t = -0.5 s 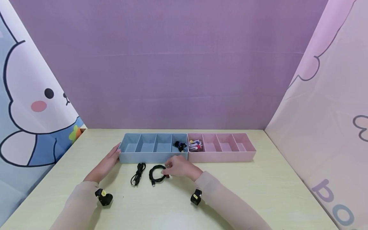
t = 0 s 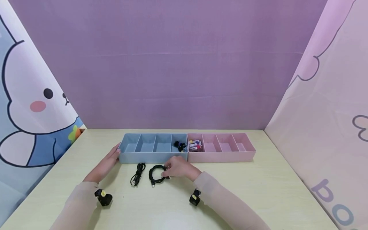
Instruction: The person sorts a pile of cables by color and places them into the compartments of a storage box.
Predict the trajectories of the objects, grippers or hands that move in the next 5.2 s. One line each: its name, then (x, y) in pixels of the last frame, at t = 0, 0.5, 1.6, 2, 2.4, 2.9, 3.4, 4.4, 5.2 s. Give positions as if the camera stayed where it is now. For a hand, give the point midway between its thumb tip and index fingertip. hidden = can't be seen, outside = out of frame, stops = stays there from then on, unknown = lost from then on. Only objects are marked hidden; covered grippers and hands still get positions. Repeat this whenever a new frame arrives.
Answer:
coiled black cable with red tie: (158, 174) (159, 176) (161, 175) (163, 170) (164, 166) (167, 159) (173, 152) (179, 142) (180, 141)
right hand: (162, 171) (163, 173) (166, 171) (167, 167) (168, 162) (172, 155) (177, 148) (183, 138) (183, 137)

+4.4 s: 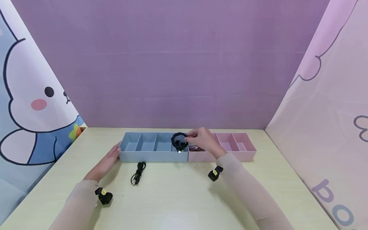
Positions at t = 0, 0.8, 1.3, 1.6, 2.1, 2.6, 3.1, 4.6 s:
right hand: (184, 138) (184, 137) (184, 137) (184, 137) (182, 135) (181, 136) (176, 138) (150, 161)

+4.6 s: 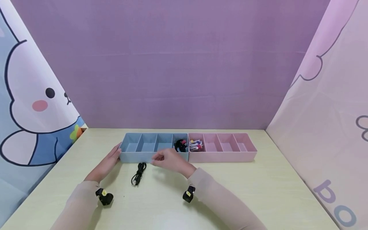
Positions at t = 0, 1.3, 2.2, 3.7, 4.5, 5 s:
bundled black cable: (139, 174) (138, 173) (138, 173) (139, 174) (143, 174) (149, 171)
right hand: (150, 162) (137, 171) (135, 172) (136, 174) (140, 174) (146, 170)

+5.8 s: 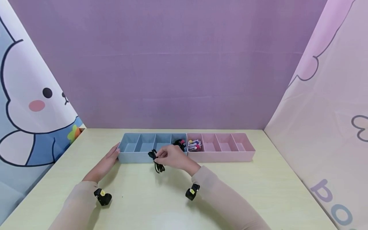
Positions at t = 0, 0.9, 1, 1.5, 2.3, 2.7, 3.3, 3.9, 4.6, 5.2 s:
bundled black cable: (156, 161) (168, 151) (169, 150) (175, 144) (177, 140) (177, 140) (176, 145) stops
right hand: (154, 160) (166, 150) (167, 148) (172, 143) (175, 138) (175, 138) (175, 138) (175, 139) (178, 142) unknown

